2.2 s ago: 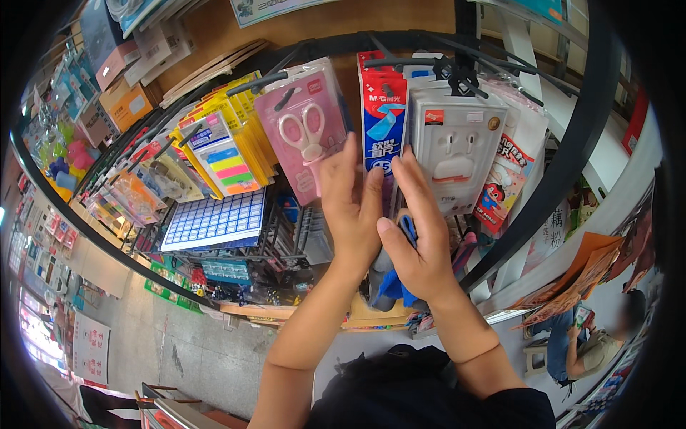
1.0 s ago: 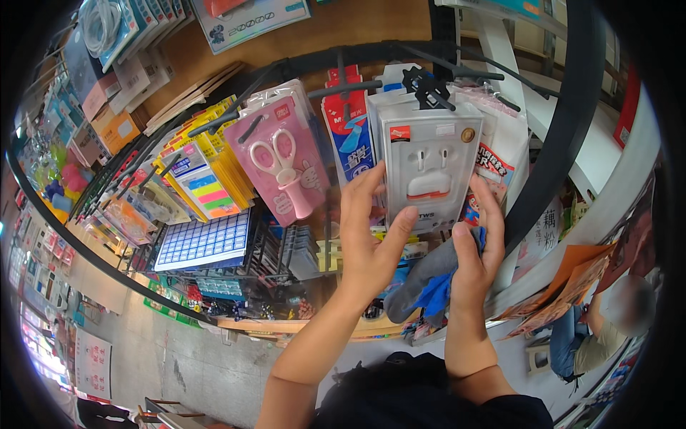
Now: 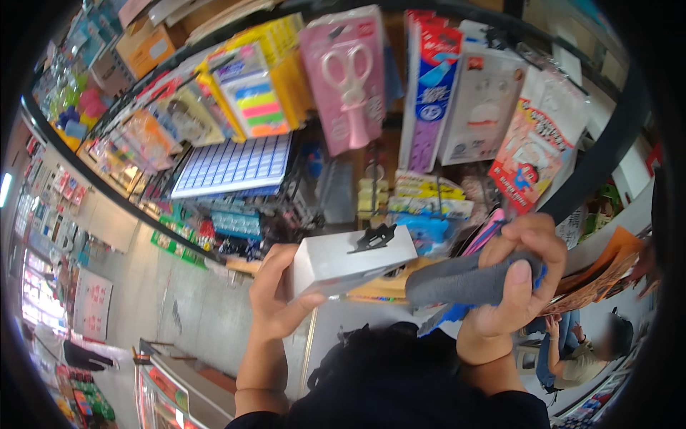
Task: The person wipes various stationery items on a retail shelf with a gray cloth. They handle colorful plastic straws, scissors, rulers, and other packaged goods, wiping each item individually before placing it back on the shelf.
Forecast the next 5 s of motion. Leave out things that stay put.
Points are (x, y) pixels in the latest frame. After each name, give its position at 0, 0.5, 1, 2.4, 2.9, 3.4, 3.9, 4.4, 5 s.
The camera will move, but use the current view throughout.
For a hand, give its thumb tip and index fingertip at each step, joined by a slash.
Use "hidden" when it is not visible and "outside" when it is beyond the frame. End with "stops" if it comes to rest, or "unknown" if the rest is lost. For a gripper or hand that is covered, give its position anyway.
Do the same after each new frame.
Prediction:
white TWS earbuds box: (352, 261) (299, 311) (299, 317) (493, 159) (490, 150) (495, 127) stops
gray and blue cloth: (469, 284) (326, 291) (307, 307) (479, 266) (477, 263) (473, 253) (464, 261) (449, 265) (341, 283)
left hand: (326, 297)/(307, 250) (310, 315)/(302, 290) (304, 332)/(300, 298) (480, 150)/(447, 87) (479, 142)/(448, 87) (469, 162)/(442, 104) unknown
right hand: (513, 267)/(522, 232) (300, 276)/(291, 265) (283, 304)/(275, 295) (498, 205)/(516, 168) (502, 198)/(518, 168) (483, 217)/(500, 191) (476, 231)/(486, 207) (466, 246)/(474, 225) (331, 268)/(334, 248)

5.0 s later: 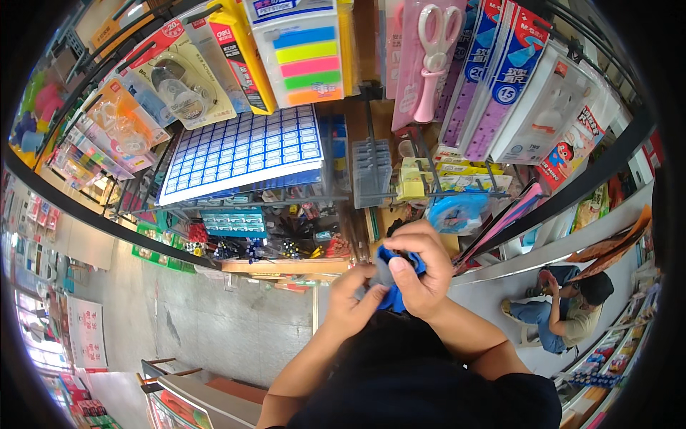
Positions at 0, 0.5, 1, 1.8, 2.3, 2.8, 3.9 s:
gray and blue cloth: (392, 279) (322, 241) (348, 205) (348, 160) (366, 156) (360, 157) (358, 141)
left hand: (385, 287)/(380, 271) (295, 264)/(284, 250) (333, 140)/(353, 137) (343, 75)/(341, 54) (400, 75)/(397, 55) (378, 74)/(378, 53) (330, 80)/(334, 57)
right hand: (391, 265)/(390, 241) (388, 267)/(403, 222) (381, 269)/(384, 222) (396, 268)/(389, 247) (407, 262)/(400, 243) (409, 261)/(402, 244) (394, 271)/(386, 255)

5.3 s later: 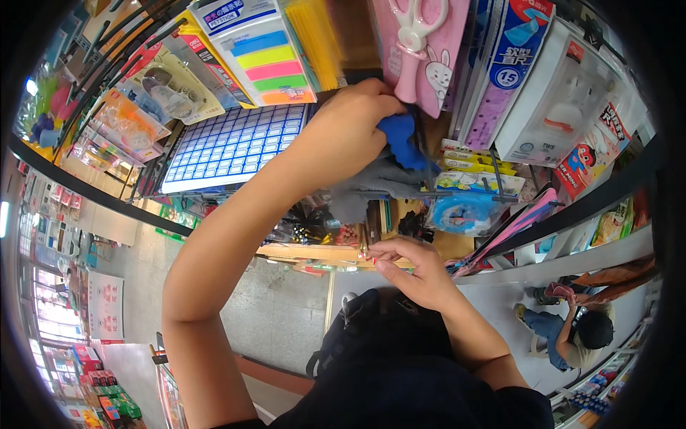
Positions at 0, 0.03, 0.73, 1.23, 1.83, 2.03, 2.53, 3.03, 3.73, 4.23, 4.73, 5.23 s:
gray and blue cloth: (386, 161) (387, 164) (412, 178) (295, 177) (320, 277) (351, 259) (392, 252) (406, 247) (400, 237) (370, 224) (417, 257) (441, 257)
left hand: (373, 129)/(399, 110) (379, 123)/(404, 106) (389, 163)/(424, 160) (179, 195)/(174, 196) (290, 274)/(297, 281) (324, 255)/(334, 260) (371, 203)/(350, 175) (370, 200)/(356, 184) (360, 208)/(355, 185) (352, 207)/(346, 179) (376, 228)/(371, 209) (399, 220)/(391, 197)
right hand: (380, 269)/(376, 251) (381, 269)/(377, 251) (394, 265)/(391, 247) (388, 254)/(383, 237) (345, 287)/(339, 238) (347, 272)/(349, 234) (391, 250)/(397, 238) (408, 249)/(420, 237) (395, 239)/(416, 226) (384, 217)/(382, 187) (409, 249)/(424, 231) (434, 246)/(449, 232)

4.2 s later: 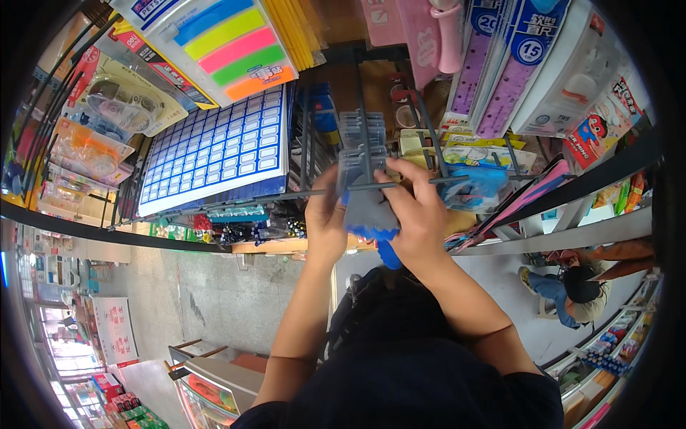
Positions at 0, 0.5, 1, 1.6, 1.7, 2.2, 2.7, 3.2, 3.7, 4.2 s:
gray and blue cloth: (373, 214) (428, 244) (452, 240) (438, 239) (440, 240) (434, 241) (434, 248) (436, 256) (407, 254) (369, 256)
left hand: (349, 195)/(339, 166) (378, 215)/(371, 195) (403, 205)/(391, 180) (393, 151)/(338, 126) (391, 146)/(340, 122) (393, 155)/(333, 136) (395, 164)/(335, 145) (389, 158)/(332, 138) (339, 200)/(320, 180) (328, 170)/(322, 147)
right hand: (387, 204)/(382, 173) (418, 235)/(433, 215) (444, 229)/(459, 213) (430, 231)/(442, 210) (432, 231)/(444, 210) (427, 235)/(438, 212) (426, 241)/(436, 218) (427, 251)/(434, 226) (398, 251)/(402, 227) (363, 250)/(376, 228)

